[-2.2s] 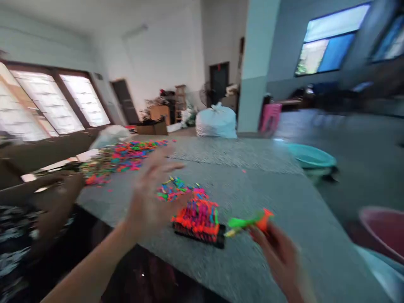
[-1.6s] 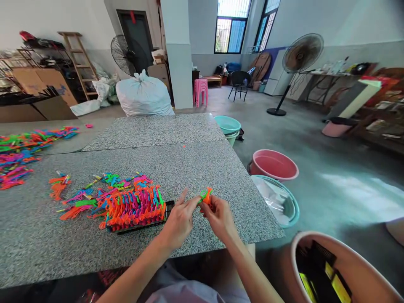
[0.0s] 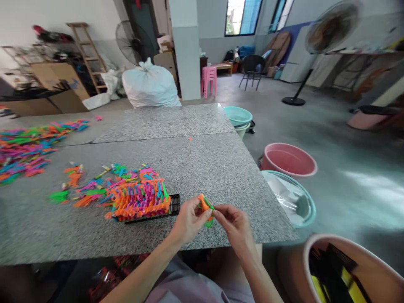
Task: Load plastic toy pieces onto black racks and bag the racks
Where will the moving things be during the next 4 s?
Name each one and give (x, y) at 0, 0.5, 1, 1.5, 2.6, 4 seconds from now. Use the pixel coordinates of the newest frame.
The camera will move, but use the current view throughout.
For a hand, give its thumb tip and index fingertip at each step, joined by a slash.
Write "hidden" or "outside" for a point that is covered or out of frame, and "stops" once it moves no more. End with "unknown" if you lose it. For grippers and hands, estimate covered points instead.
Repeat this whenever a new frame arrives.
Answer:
green and orange toy gun: (206, 209) (193, 198) (177, 194) hidden hidden hidden
left hand: (216, 211)/(210, 213) (171, 205)/(171, 189) (165, 205)/(171, 196) (167, 204)/(172, 190) (166, 204)/(171, 196) (171, 211)/(174, 190)
right hand: (213, 211)/(212, 211) (197, 202)/(196, 205) (175, 196)/(171, 194) (172, 196)/(168, 197) (200, 174)/(204, 170) (176, 211)/(175, 209)

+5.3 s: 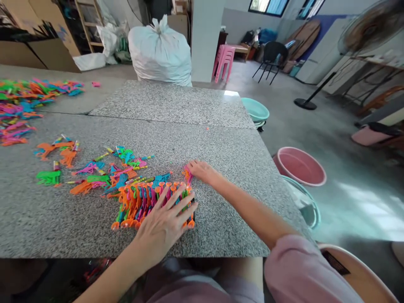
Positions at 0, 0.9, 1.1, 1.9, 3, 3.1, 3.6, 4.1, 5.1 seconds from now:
pink and orange toy gun: (187, 174) (217, 195) (213, 198) (192, 194) hidden hidden hidden hidden hidden
blue toy gun: hidden hidden hidden hidden hidden (189, 160) (247, 210) (217, 202) (197, 211)
left hand: (193, 223)/(198, 206) (191, 220)/(196, 202) (191, 219)/(196, 201) (189, 216)/(199, 196) unknown
right hand: (194, 170)/(190, 170) (203, 199)/(204, 196) (197, 202)/(199, 198) (188, 197)/(186, 196) (213, 184)/(214, 180) (207, 191)/(209, 183) (223, 222)/(229, 217) (201, 217)/(203, 214) (214, 191)/(214, 188)

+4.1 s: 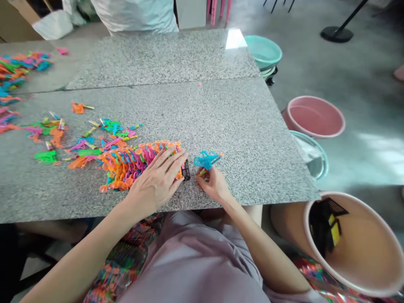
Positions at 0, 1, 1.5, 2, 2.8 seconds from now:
blue toy gun: (206, 160) (186, 170) stops
green and blue toy gun: hidden hidden hidden (126, 107) (136, 113)
left hand: (181, 176)/(189, 158) (123, 134)/(116, 126) (131, 128)/(129, 127) (139, 110)/(131, 100) (183, 178)/(190, 161)
right hand: (195, 178)/(198, 175) (209, 153)/(210, 150) (206, 148)/(204, 146) (196, 141)/(195, 139) (191, 159)/(187, 157)

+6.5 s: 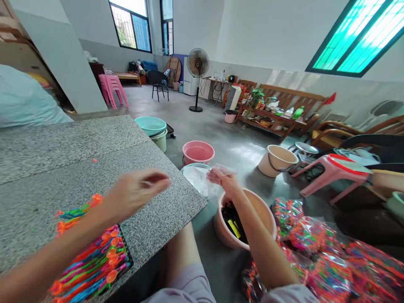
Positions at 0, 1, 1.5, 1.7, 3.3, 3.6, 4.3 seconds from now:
black rack loaded with toy guns: (90, 252) (90, 252) (90, 252) (90, 252) (93, 301) outside (118, 295)
clear plastic bag: (218, 175) (244, 194) (92, 181) (89, 187) (80, 195) (96, 177) (117, 219)
left hand: (177, 178)/(171, 175) (231, 196)/(222, 189) (56, 190)/(52, 193) (51, 229)/(55, 228) (86, 225)/(97, 218) (87, 224)/(94, 219) (88, 279)/(93, 277)
right hand: (213, 167)/(209, 173) (265, 196)/(256, 208) (108, 187)/(115, 196) (118, 201)/(118, 209) (128, 209)/(127, 207) (130, 207)/(130, 210) (150, 251)/(149, 262)

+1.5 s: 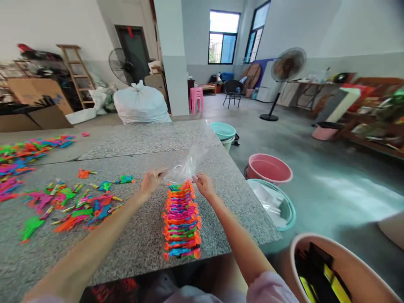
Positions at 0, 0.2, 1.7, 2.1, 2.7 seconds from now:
black rack loaded with toy guns: (182, 221) (182, 221) (184, 259) (187, 263) (193, 266)
clear plastic bag: (186, 166) (183, 170) (181, 174) (192, 165) (196, 202)
left hand: (169, 165)/(167, 166) (163, 190)/(163, 189) (181, 197)/(185, 195) (182, 197)/(184, 195) (176, 237)/(176, 237)
right hand: (193, 174)/(196, 183) (197, 188)/(195, 194) (207, 199)/(205, 197) (210, 199)/(208, 200) (216, 247)/(213, 256)

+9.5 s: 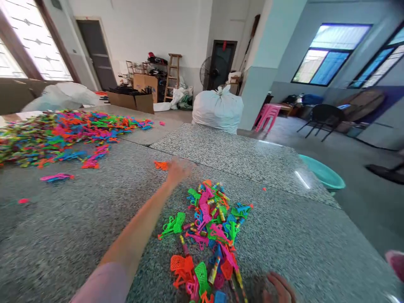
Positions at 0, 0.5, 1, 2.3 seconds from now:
small heap of colorful toy guns: (208, 236) (205, 239) (236, 243) (256, 240)
orange toy gun: (162, 166) (195, 198) (217, 215) hidden
left hand: (192, 173)/(189, 166) (202, 209)/(199, 194) (250, 295)/(229, 238) (183, 273)/(177, 237)

